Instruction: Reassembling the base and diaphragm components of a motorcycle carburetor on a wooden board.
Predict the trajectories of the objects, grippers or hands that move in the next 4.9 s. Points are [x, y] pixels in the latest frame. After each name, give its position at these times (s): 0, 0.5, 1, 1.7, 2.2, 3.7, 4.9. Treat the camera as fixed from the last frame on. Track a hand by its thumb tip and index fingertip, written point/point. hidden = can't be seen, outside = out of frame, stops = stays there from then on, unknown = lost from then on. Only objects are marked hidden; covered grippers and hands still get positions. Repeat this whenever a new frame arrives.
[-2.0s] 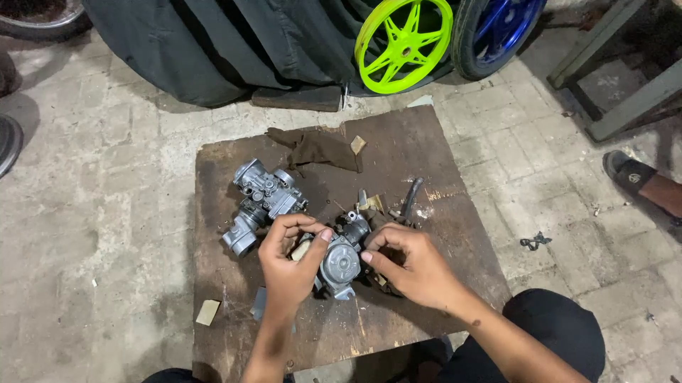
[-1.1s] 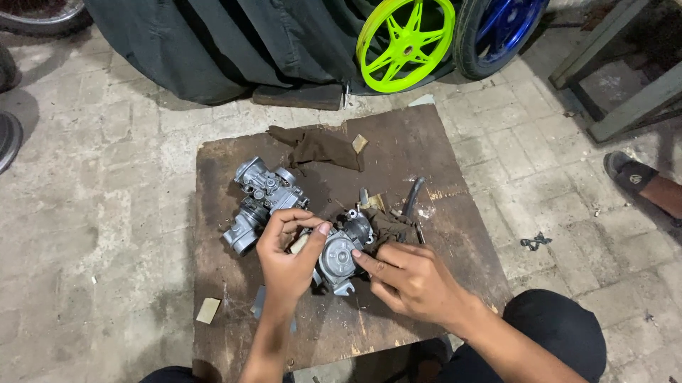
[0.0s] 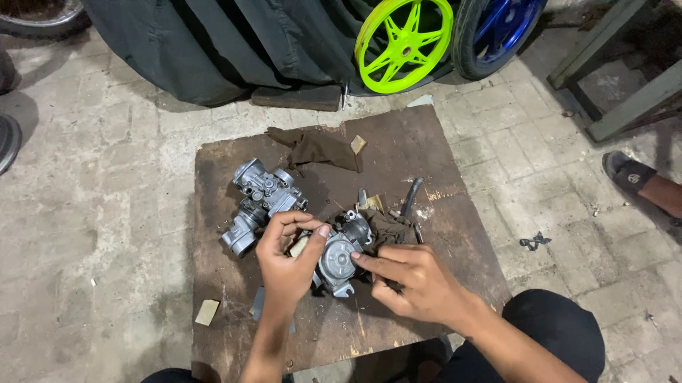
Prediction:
left hand: [324, 232]/[310, 218] [332, 238]/[317, 227] [326, 233]/[312, 222] [313, 228]/[309, 220] [312, 231]/[311, 221] [352, 279]/[340, 226] [354, 288]/[343, 228]
right hand: [377, 280]/[355, 259] [377, 282]/[356, 260] [382, 276]/[365, 266] [366, 269]/[362, 264] stops

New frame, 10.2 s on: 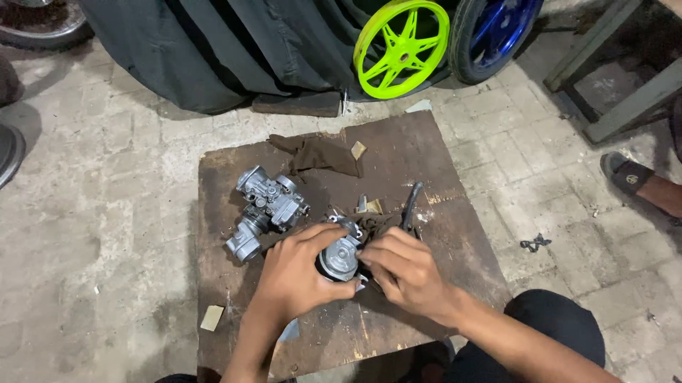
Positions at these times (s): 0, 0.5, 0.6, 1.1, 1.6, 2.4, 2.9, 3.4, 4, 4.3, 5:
right hand: [369, 262]/[358, 256] [368, 270]/[356, 267] [370, 264]/[359, 258] [365, 264]/[359, 257] [367, 262]/[359, 256] [365, 264]/[355, 259] [367, 263]/[358, 256] [371, 262]/[359, 253] [366, 262]/[354, 260] [363, 274]/[353, 269] [366, 262]/[355, 261]

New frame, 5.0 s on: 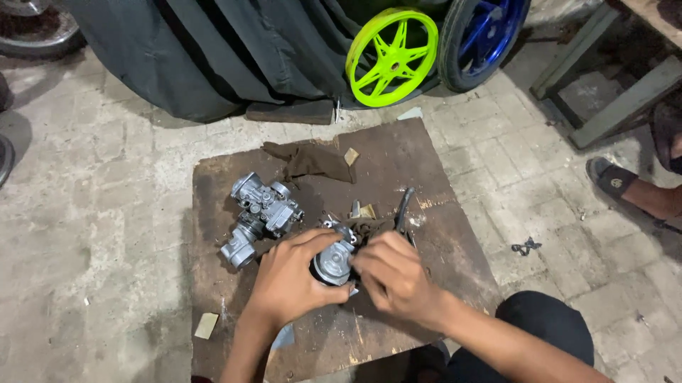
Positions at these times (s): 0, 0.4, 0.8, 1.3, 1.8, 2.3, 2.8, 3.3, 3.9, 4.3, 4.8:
metal carburetor with round cap and cream plastic part: [334, 261] [334, 261] [334, 260] [334, 259] [334, 259] [335, 261] [333, 265] [332, 269] [336, 276] stops
left hand: [345, 292]/[336, 241] [345, 295]/[336, 241] [346, 293]/[336, 240] [346, 290]/[336, 240] [344, 292]/[335, 239] [343, 294]/[337, 241] [341, 302]/[341, 240] [336, 305]/[344, 248] [341, 311]/[349, 255] [343, 313]/[351, 254] [342, 314]/[351, 260]
right hand: [360, 267]/[350, 265] [360, 275]/[351, 272] [361, 267]/[350, 265] [359, 265]/[355, 263] [354, 271]/[354, 268] [360, 275]/[351, 266] [362, 274]/[350, 271] [362, 264]/[363, 260] [360, 283]/[357, 276] [362, 295]/[355, 289] [366, 286]/[361, 283]

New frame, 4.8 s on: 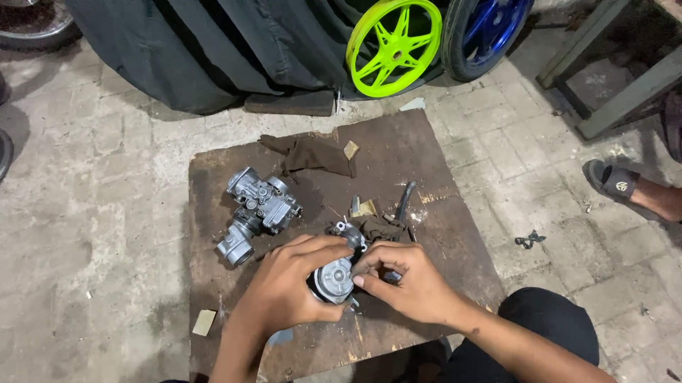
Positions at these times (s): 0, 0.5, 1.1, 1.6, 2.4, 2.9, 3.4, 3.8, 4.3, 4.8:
metal carburetor with round cap and cream plastic part: [336, 273] [338, 275] [339, 275] [339, 276] [341, 276] [341, 276] [341, 275] [338, 275] [349, 282] [352, 285]
left hand: [338, 310]/[347, 255] [339, 312]/[349, 254] [338, 313]/[350, 256] [338, 313]/[353, 261] [339, 313]/[353, 256] [339, 318]/[352, 224] [340, 316]/[348, 227] [339, 315]/[348, 230] [353, 322]/[355, 237] [356, 321]/[361, 236]
right hand: [362, 282]/[357, 278] [362, 274]/[359, 273] [363, 276]/[360, 274] [362, 274]/[357, 273] [363, 278]/[362, 277] [360, 269]/[359, 269] [371, 277]/[354, 255] [377, 287]/[355, 264] [373, 280]/[370, 276] [359, 288]/[364, 287]

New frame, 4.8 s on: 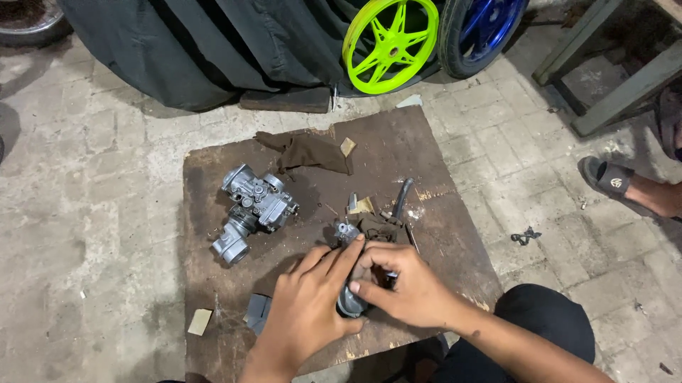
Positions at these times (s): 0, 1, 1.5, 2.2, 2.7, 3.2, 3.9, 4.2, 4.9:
metal carburetor with round cap and cream plastic part: [350, 285] [341, 282] [332, 271] [334, 267] [340, 265] [345, 265] stops
left hand: [353, 321]/[359, 236] [352, 328]/[343, 249] [352, 302]/[342, 251] [353, 300]/[346, 242] [346, 297]/[352, 246] [347, 301]/[357, 252] [349, 303]/[356, 255] [349, 303]/[356, 250] [349, 302]/[356, 249]
right hand: [357, 288]/[362, 287] [354, 287]/[356, 275] [355, 276]/[351, 268] [353, 275]/[357, 270] [360, 280]/[355, 262] [359, 291]/[357, 267] [362, 273]/[361, 267] [360, 286]/[361, 267] [358, 290]/[360, 266]

